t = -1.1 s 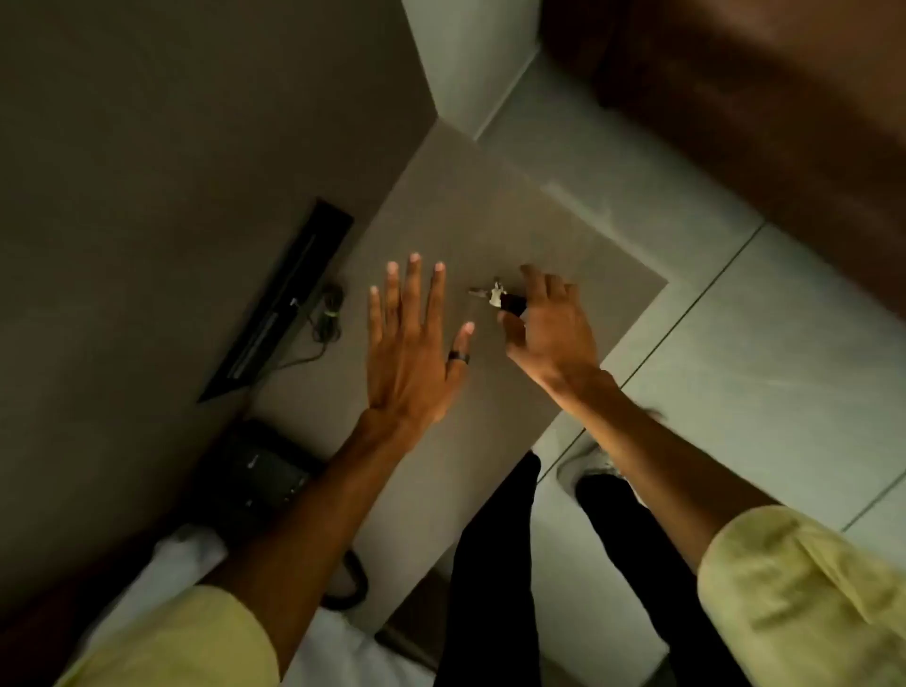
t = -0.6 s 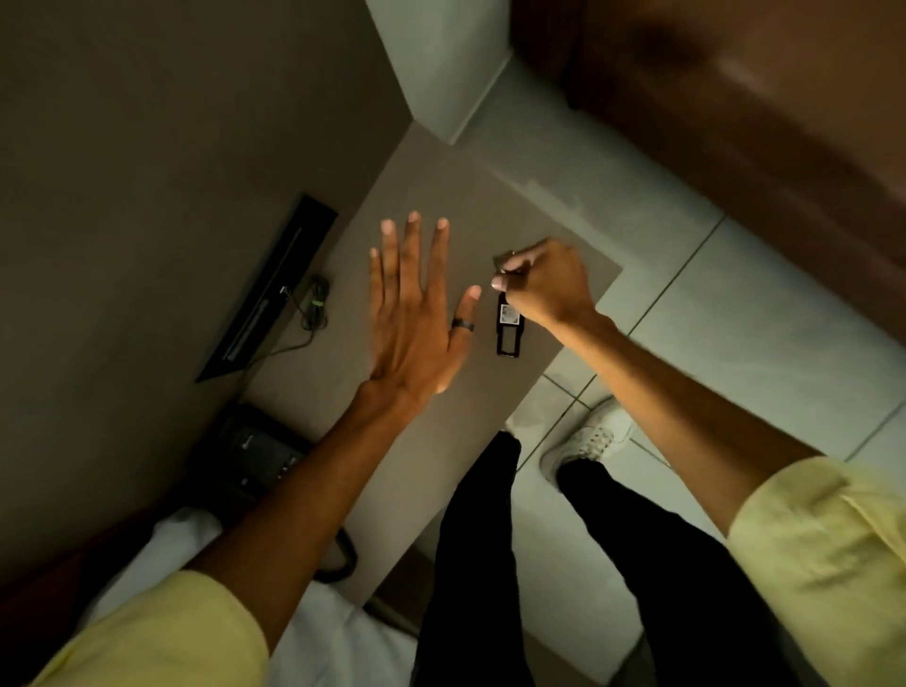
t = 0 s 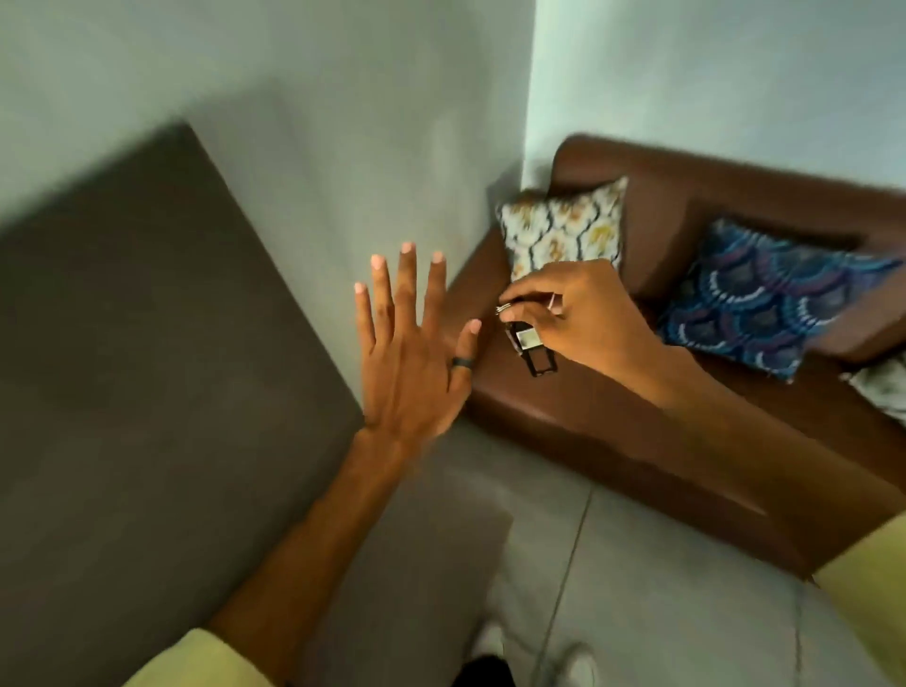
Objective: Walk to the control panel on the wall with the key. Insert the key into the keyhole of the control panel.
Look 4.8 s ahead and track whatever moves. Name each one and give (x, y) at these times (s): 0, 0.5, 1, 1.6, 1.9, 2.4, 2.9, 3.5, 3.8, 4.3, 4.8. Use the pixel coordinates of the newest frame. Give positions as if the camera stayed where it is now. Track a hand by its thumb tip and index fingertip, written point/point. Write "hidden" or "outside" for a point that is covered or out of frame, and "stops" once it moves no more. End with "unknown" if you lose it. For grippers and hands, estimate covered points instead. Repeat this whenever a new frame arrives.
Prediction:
key with black tag: (527, 337) outside hidden hidden hidden hidden hidden outside outside outside outside
left hand: (470, 315)/(428, 251) outside unknown
right hand: (512, 312)/(508, 301) outside unknown

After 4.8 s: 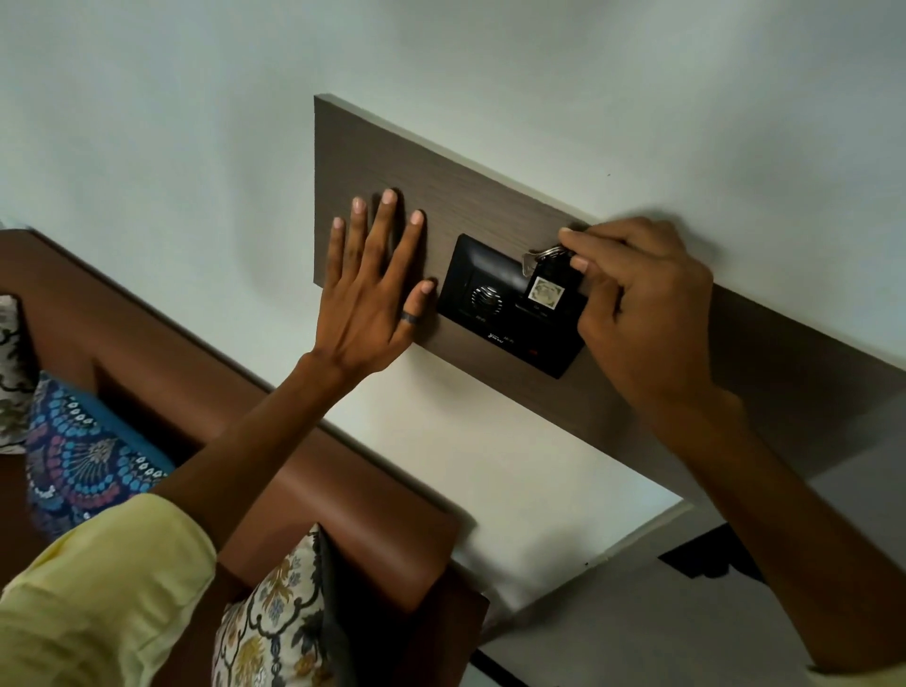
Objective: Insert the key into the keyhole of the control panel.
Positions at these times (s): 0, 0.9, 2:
left hand: (421, 274)/(401, 206) (406, 290)/(391, 220) (440, 297)/(424, 232)
right hand: (609, 263)/(582, 226) (559, 247)/(553, 231) (587, 274)/(554, 250)

